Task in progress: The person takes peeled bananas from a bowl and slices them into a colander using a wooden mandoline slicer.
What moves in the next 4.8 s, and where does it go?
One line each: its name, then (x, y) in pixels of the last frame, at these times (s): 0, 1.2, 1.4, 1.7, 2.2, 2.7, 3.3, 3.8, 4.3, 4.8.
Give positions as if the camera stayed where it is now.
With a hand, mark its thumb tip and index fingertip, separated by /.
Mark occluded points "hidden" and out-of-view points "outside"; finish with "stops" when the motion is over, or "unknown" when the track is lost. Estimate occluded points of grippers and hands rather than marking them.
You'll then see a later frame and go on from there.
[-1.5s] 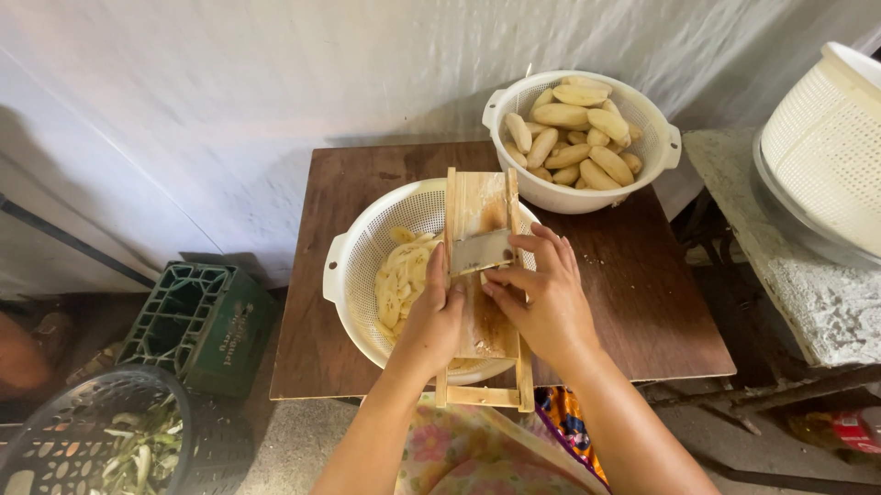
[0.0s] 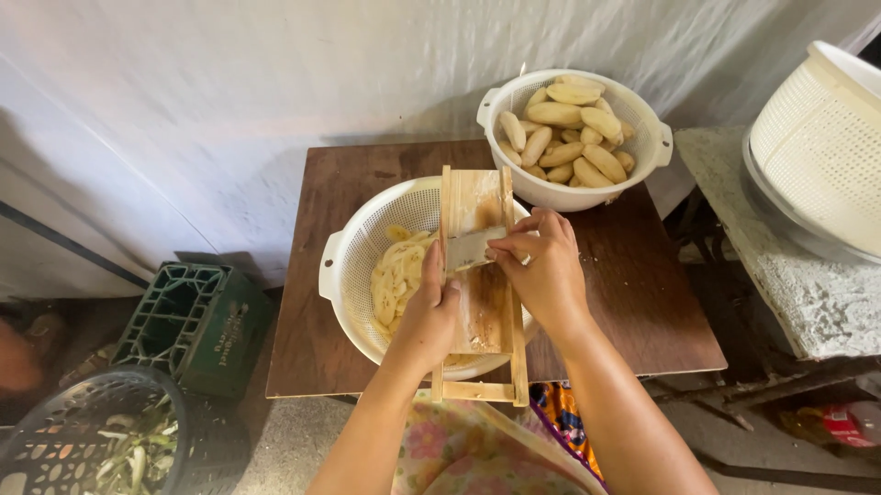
wooden mandoline slicer: (479, 282) (480, 284) (479, 284) (478, 282) (482, 284) (422, 264) (426, 254) (404, 251) (433, 264) (462, 278)
left hand: (455, 280)/(432, 243) (454, 282)/(430, 247) (453, 281)/(430, 244) (454, 280)/(430, 243) (456, 281)/(435, 242) (394, 255)/(402, 225) (400, 253)/(427, 229) (376, 265)/(416, 258) (403, 267)/(427, 245) (438, 278)/(415, 241)
right hand: (493, 255)/(493, 241) (502, 270)/(503, 258) (502, 273)/(505, 263) (494, 251)/(508, 241) (498, 195)/(503, 180) (464, 243)/(451, 213) (478, 211)/(458, 208) (467, 217)/(454, 229) (471, 235)/(466, 220) (577, 162)/(599, 146)

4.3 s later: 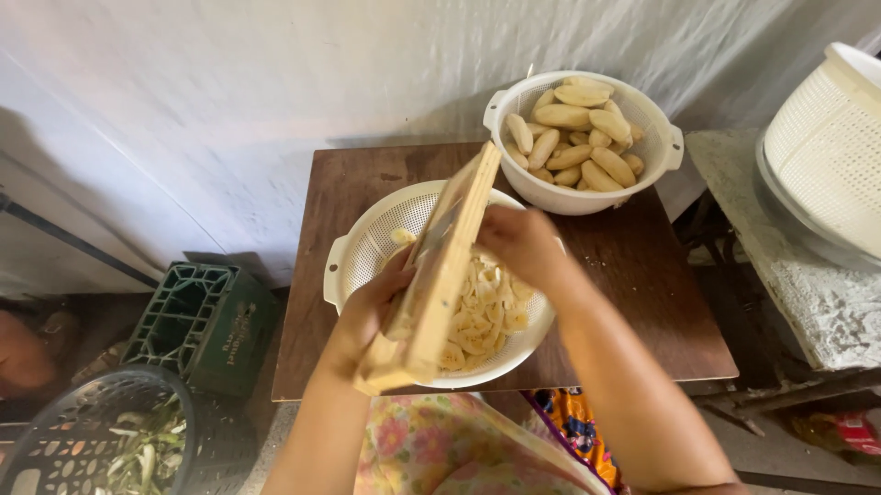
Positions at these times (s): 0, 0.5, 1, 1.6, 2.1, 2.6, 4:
wooden mandoline slicer: (438, 268) (467, 282) (472, 282) (478, 256) (478, 263) (480, 270) (471, 268)
peeled banana: hidden hidden hidden (490, 233) (494, 263) (494, 295) (481, 264)
white colander of whole peeled bananas: (582, 142) (569, 139) (587, 155) (571, 165) stops
left hand: (408, 271)/(432, 249) (443, 283)/(420, 244) (449, 279)/(423, 243) (453, 263)/(424, 233) (455, 267)/(428, 231) (460, 273)/(429, 244) (451, 263)/(419, 220)
right hand: (476, 239)/(472, 224) (585, 164)/(607, 149) (608, 190)/(618, 164) (500, 245)/(495, 214) (505, 289)/(489, 251) (507, 325)/(495, 283) (492, 291)/(482, 257)

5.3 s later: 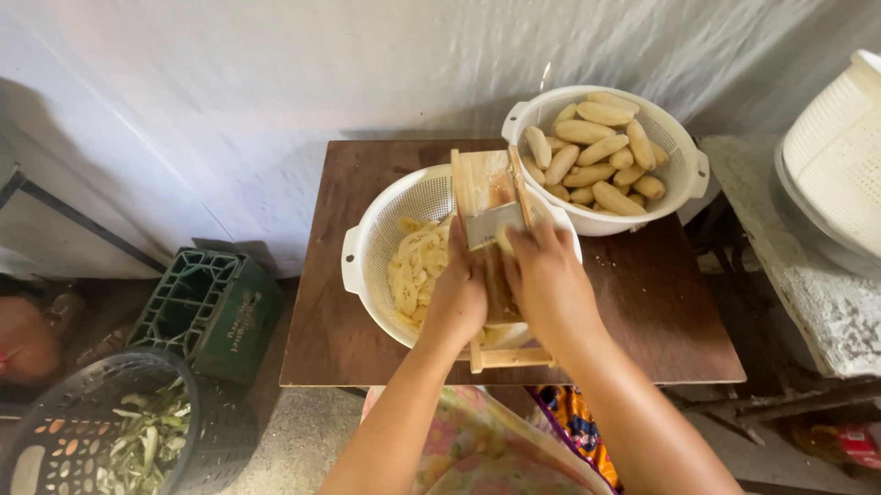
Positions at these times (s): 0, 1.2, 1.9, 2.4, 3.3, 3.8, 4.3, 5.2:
wooden mandoline slicer: (498, 258) (499, 265) (493, 269) (490, 268) (496, 258) (499, 255) (444, 255) (442, 246)
peeled banana: (507, 242) (501, 206) (498, 246) (488, 229) (498, 215) (502, 217) (557, 206) (561, 249)
left hand: (478, 256)/(450, 219) (473, 273)/(448, 233) (473, 270)/(444, 232) (467, 269)/(440, 232) (477, 264)/(448, 221) (476, 263)/(450, 224) (420, 238)/(431, 210) (433, 255)/(452, 252)
right hand: (512, 264)/(507, 234) (503, 224)/(502, 203) (504, 266)/(499, 238) (495, 245)/(491, 218) (504, 232)/(502, 207) (506, 238)/(507, 216) (579, 187)/(557, 184) (591, 224)/(556, 232)

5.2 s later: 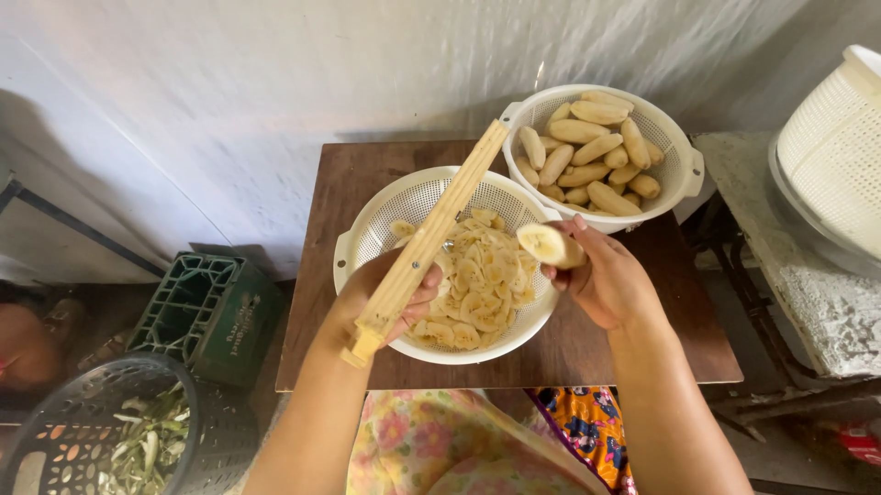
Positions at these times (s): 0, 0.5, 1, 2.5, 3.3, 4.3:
wooden mandoline slicer: (428, 243) (478, 253) (480, 266) (437, 264) (437, 265) (444, 267)
peeled banana: (551, 246) (560, 325) (532, 323) (468, 336) (467, 342) (490, 340)
left hand: (419, 253)/(439, 250) (450, 268)/(432, 220) (460, 275)/(448, 263) (431, 278)/(448, 290) (433, 279)/(446, 290) (442, 282)/(451, 287)
right hand: (580, 220)/(546, 228) (541, 270)/(524, 280) (506, 277)/(500, 272) (461, 285)/(466, 274) (457, 298)/(464, 276) (466, 285)/(467, 288)

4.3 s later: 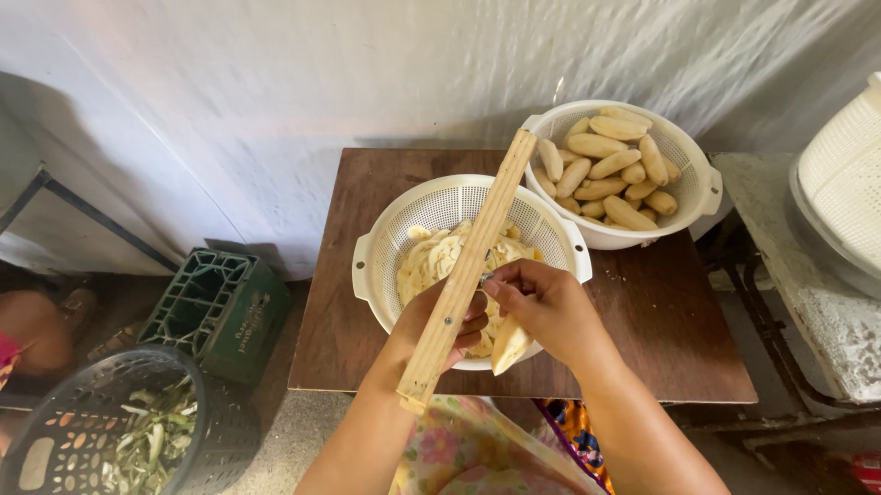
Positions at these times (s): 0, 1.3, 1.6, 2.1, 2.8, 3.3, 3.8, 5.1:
wooden mandoline slicer: (467, 268) (507, 278) (506, 278) (505, 277) (498, 274) (503, 278) (502, 275) (493, 283)
peeled banana: (511, 342) (566, 267) (535, 277) (514, 282) (505, 236) (516, 306) (514, 301) (516, 217)
left hand: (464, 283)/(473, 288) (486, 266)/(476, 274) (486, 286)/(453, 251) (485, 278)/(456, 237) (482, 275)/(449, 237) (485, 276)/(457, 232) (484, 275)/(457, 229) (476, 267)/(464, 220)
right hand: (489, 286)/(489, 290) (595, 240)/(572, 253) (523, 289)/(535, 265) (499, 310)/(514, 255) (506, 265)/(506, 215) (520, 333)/(513, 274) (515, 331)/(512, 275) (570, 214)/(563, 197)

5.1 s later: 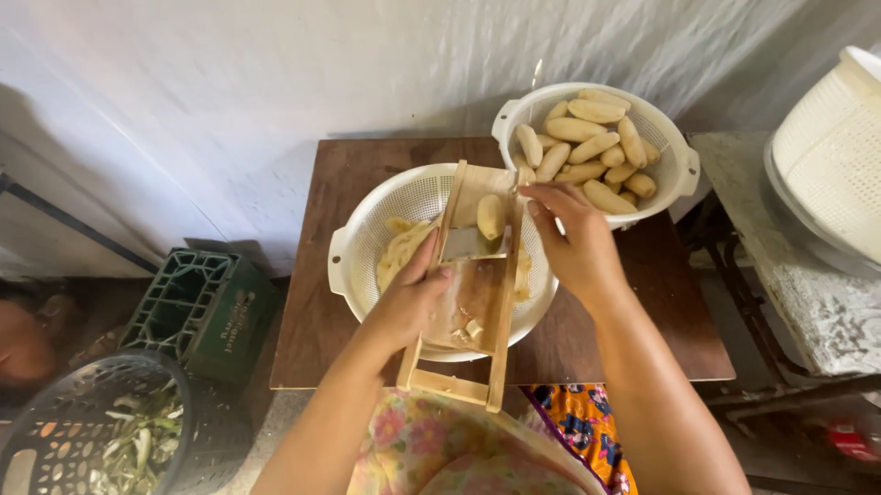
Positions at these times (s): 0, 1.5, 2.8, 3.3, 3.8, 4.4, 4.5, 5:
wooden mandoline slicer: (469, 282) (432, 273) (482, 284) (482, 283) (484, 287) (482, 296) (479, 299) (421, 261)
peeled banana: (490, 216) (442, 203) (496, 224) (499, 210) (498, 246) (493, 234) (494, 228) (450, 179)
left hand: (452, 267)/(439, 220) (404, 270)/(402, 229) (460, 281)/(435, 247) (459, 280)/(438, 241) (465, 279)/(442, 242) (462, 286)/(442, 244) (460, 287)/(444, 244) (386, 251)/(395, 224)
right hand: (540, 211)/(533, 195) (503, 297)/(500, 292) (497, 248)/(495, 205) (498, 235)/(499, 198) (502, 267)/(503, 229) (495, 255)/(497, 217) (496, 246)/(496, 209) (504, 285)/(499, 272)

